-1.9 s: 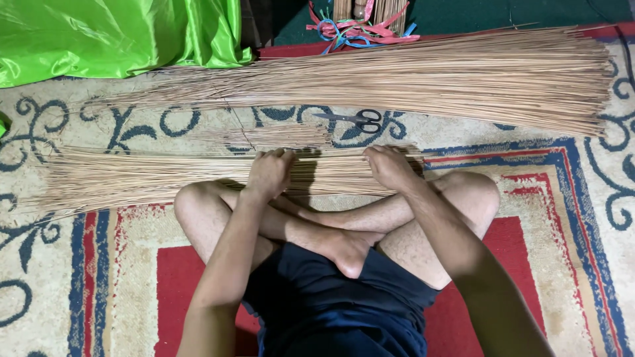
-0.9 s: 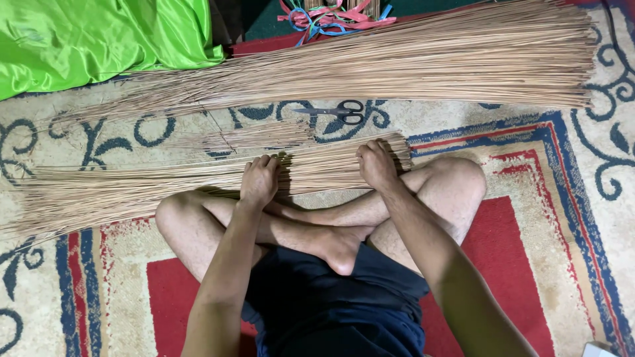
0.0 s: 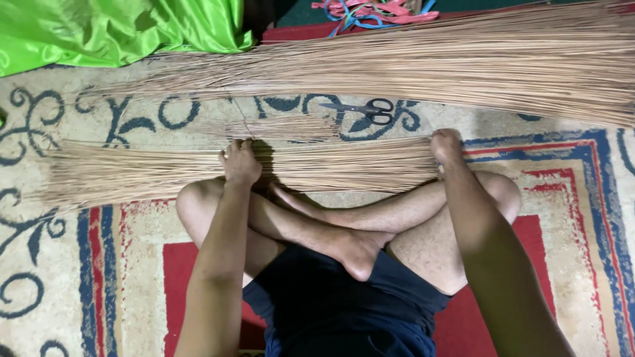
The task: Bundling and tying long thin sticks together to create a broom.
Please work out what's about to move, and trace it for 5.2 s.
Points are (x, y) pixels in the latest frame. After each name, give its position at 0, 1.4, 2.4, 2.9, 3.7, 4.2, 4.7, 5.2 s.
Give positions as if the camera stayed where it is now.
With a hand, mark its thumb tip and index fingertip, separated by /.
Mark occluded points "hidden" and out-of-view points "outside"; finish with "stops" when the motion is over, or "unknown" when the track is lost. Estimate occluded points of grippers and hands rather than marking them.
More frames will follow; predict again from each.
long pale thin stick: hidden hidden hidden hidden (331, 91) (338, 131) (337, 143) (336, 142)
short dark stick piece: (241, 115) (259, 123) hidden hidden hidden hidden hidden hidden
left hand: (250, 158)/(248, 144) (297, 129)/(285, 124) (302, 123)/(298, 116) (300, 96)/(298, 93) (294, 92)/(296, 86) (300, 144)/(302, 136) (291, 149)/(292, 149) (324, 154)/(328, 152)
right hand: (436, 134)/(430, 139) (421, 138)/(427, 135) (387, 125)/(390, 111) (342, 113)/(343, 100) (341, 110)/(343, 96) (340, 133)/(342, 133) (376, 144)/(375, 141) (346, 151)/(343, 149)

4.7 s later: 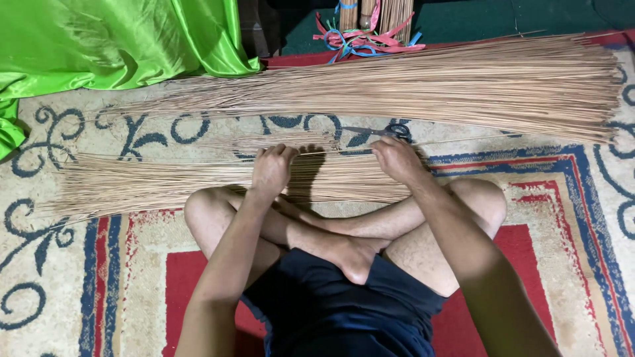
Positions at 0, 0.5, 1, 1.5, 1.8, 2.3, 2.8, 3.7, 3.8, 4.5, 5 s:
long pale thin stick: (335, 151) (335, 149) (312, 153) (293, 155) (274, 155) (262, 157) (263, 159) (261, 147) (260, 147) (261, 151) (251, 167)
left hand: (293, 156)/(294, 157) (323, 160)/(327, 158) (278, 162)/(275, 161) (313, 164)/(315, 164) (286, 164)/(284, 163) (326, 156)/(325, 158) (328, 163)/(328, 165) (323, 148)/(325, 147) (323, 147)/(325, 146) (330, 145)/(328, 150) (322, 154)/(321, 160)
right hand: (372, 152)/(371, 149) (344, 158)/(341, 157) (389, 158)/(386, 155) (362, 164)/(359, 161) (387, 161)/(383, 157) (416, 155)/(413, 150) (419, 167)/(416, 164) (432, 151)/(433, 140) (434, 144)/(438, 136) (432, 137)/(449, 130) (431, 138)/(440, 133)

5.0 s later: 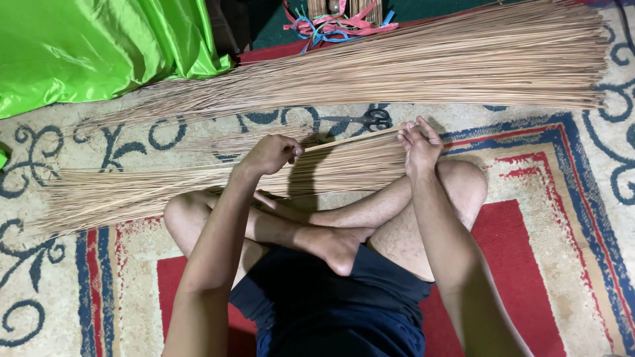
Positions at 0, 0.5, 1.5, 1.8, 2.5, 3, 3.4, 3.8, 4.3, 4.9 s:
long pale thin stick: (228, 171) (225, 171) (237, 162) (252, 161) (285, 157) (329, 152) (361, 147) (388, 149) (429, 152) (444, 161)
left hand: (298, 151)/(298, 156) (299, 152)/(300, 155) (318, 162)/(323, 164) (309, 161)/(314, 163) (307, 159)/(313, 161) (295, 166)/(302, 164) (295, 166)/(300, 162) (289, 163)/(295, 162) (293, 166)/(298, 165) (292, 169)/(297, 160)
right hand: (409, 123)/(419, 116) (405, 126)/(420, 115) (343, 158)/(337, 145) (352, 163)/(348, 162) (337, 160)/(332, 157) (352, 159)/(350, 155) (355, 156)/(352, 155) (374, 157)/(369, 155) (370, 158)/(363, 160) (310, 163)/(305, 165)

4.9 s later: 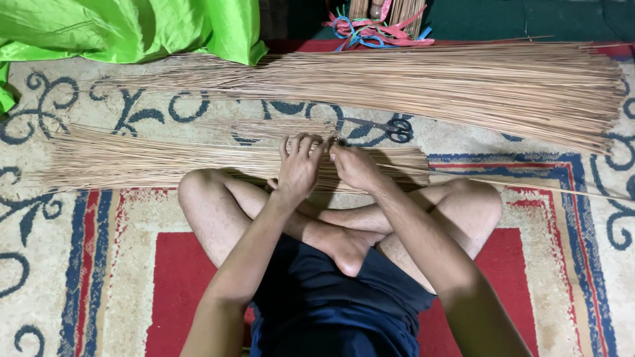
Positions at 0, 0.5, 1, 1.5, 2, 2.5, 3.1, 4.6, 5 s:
black-handled scissors: (385, 127) (385, 127) (384, 126) (388, 119) (352, 132) (339, 122) (329, 124) (328, 129) (321, 125)
long pale thin stick: (469, 178) (470, 175) (460, 172) (439, 176) (359, 172) (338, 165) (332, 163) stops
left hand: (315, 162)/(321, 154) (307, 144)/(309, 133) (304, 152)/(305, 143) (310, 150)/(305, 146) stops
right hand: (336, 159)/(330, 160) (334, 152)/(332, 156) (398, 133)/(402, 129) (400, 136)/(407, 129) (355, 145)/(367, 135) (342, 132)/(357, 123) (333, 135)/(347, 125) (337, 137)/(349, 126) (331, 137)/(343, 120)

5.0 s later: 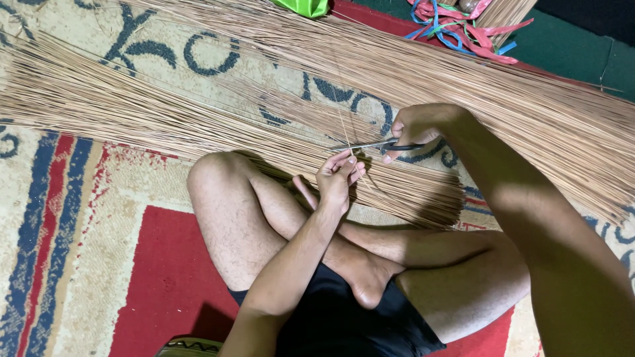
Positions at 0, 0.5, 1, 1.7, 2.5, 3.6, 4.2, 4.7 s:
black-handled scissors: (385, 145) (386, 144) (417, 120) (426, 137) stops
long pale thin stick: (367, 180) (376, 189) (444, 218) (491, 211) (493, 212) (372, 164) (323, 156) hidden
left hand: (353, 158)/(350, 151) (350, 161)/(347, 154) (344, 159)/(344, 150) (319, 137)/(320, 133) (374, 178)/(374, 173) (313, 158)/(312, 151) (339, 181)/(345, 178) (341, 181)/(351, 177)
right hand: (391, 161)/(412, 146) (387, 164)/(411, 145) (423, 141)/(431, 137) (421, 179)/(411, 186) (407, 189)/(402, 188) (440, 191)/(438, 188) (414, 198)/(412, 193) (415, 197)/(412, 191)

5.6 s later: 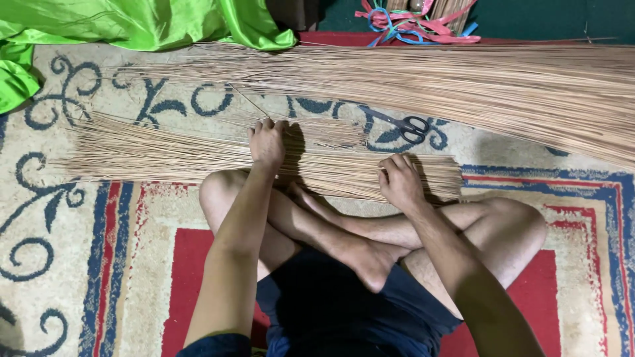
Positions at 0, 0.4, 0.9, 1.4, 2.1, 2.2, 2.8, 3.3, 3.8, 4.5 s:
long thin stick: hidden hidden hidden hidden (360, 97) (363, 97) (370, 140) (373, 152) (342, 153) (311, 150)
short pale stick piece: (250, 102) (246, 97) (274, 110) hidden hidden hidden hidden hidden hidden hidden
left hand: (277, 138)/(283, 131) (280, 130)/(285, 128) (311, 131)/(315, 130) (323, 129)/(327, 122) (324, 131)/(324, 125) (327, 129)/(326, 123) (339, 141)/(341, 136) (359, 161)/(358, 152) (309, 154)/(309, 149) (321, 157)/(321, 156)
right hand: (382, 174)/(381, 166) (360, 170)/(359, 163) (360, 133)/(361, 127) (373, 115)/(373, 107) (374, 110)/(375, 104) (375, 112)/(377, 104) (387, 147)/(384, 144) (389, 162)/(385, 159) (418, 168)/(414, 165) (418, 174)/(413, 169)

